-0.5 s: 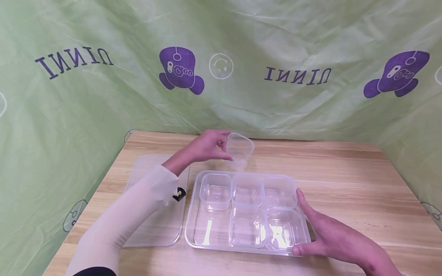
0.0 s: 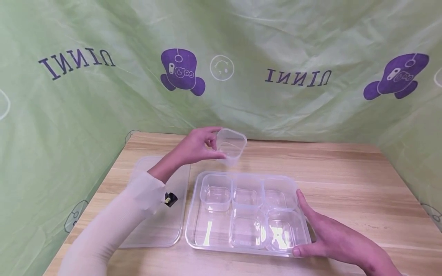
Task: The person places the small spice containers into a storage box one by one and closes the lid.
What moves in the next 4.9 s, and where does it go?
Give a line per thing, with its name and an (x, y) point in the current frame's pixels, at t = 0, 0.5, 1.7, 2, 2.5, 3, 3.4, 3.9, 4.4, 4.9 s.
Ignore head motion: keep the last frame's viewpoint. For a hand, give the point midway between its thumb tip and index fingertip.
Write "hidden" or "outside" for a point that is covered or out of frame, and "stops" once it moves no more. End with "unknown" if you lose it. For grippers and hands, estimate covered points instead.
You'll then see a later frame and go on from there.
small clear spice container: (230, 146) (227, 151) (222, 199) (219, 203) (216, 209) (214, 214) (214, 216) (210, 224) (209, 228) (208, 228)
left hand: (218, 155) (212, 161) (200, 205) (196, 210) (194, 214) (192, 217) (191, 217) (199, 215) (208, 211) (205, 214)

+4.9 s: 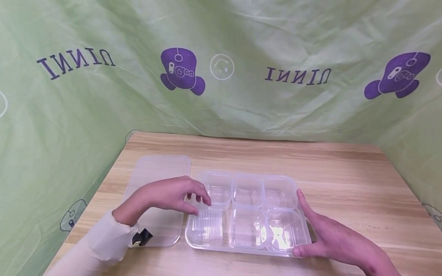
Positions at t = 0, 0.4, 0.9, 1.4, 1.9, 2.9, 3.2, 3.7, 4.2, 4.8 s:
left hand: (203, 212) (199, 212) (201, 216) (205, 213) (209, 208) (221, 205) (224, 210) (225, 212) stops

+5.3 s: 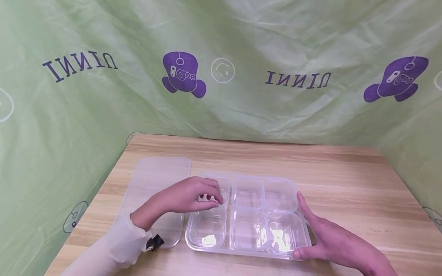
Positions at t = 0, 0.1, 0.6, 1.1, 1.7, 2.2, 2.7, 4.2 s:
translucent storage box lid: (155, 202) (155, 202) (155, 202) (155, 202) (155, 202) (154, 202) (154, 204) (156, 215)
left hand: (219, 207) (216, 204) (193, 181) (168, 170) (158, 162) (161, 162) (163, 163) (158, 170)

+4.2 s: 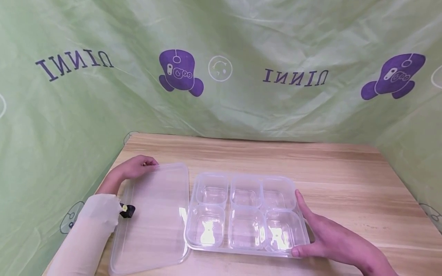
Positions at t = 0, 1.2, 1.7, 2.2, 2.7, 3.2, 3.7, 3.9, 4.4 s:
translucent storage box lid: (153, 215) (150, 205) (149, 196) (148, 180) (156, 161) (165, 145) (172, 134) (178, 132) (202, 131)
left hand: (156, 169) (139, 160) (126, 155) (114, 153) (117, 146) (120, 137) (125, 130) (130, 127) (149, 122)
right hand: (297, 220) (297, 220) (297, 220) (298, 220) (298, 220) (297, 220) (296, 211) (289, 197) (281, 173)

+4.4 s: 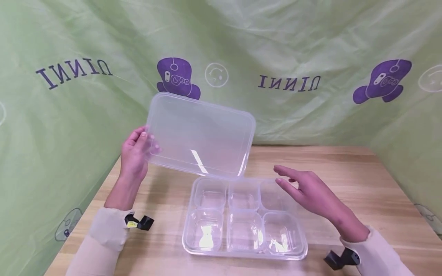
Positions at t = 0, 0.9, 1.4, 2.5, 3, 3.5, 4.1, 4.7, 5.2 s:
translucent storage box lid: (200, 136) (224, 139) (232, 139) (243, 141) (248, 154) (248, 186) (245, 208) (245, 214) (245, 214)
left hand: (147, 128) (174, 134) (186, 136) (196, 147) (195, 162) (193, 180) (188, 194) (189, 200) (190, 204)
right hand: (277, 175) (276, 150) (281, 147) (291, 147) (300, 164) (303, 186) (299, 200) stops

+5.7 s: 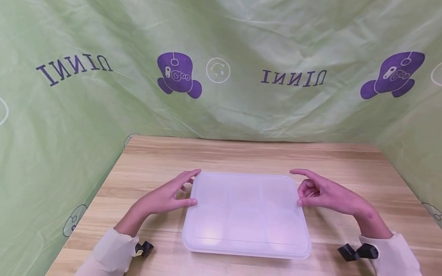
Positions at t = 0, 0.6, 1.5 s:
left hand: (198, 187) (197, 185) (192, 205)
right hand: (296, 190) (294, 189) (301, 208)

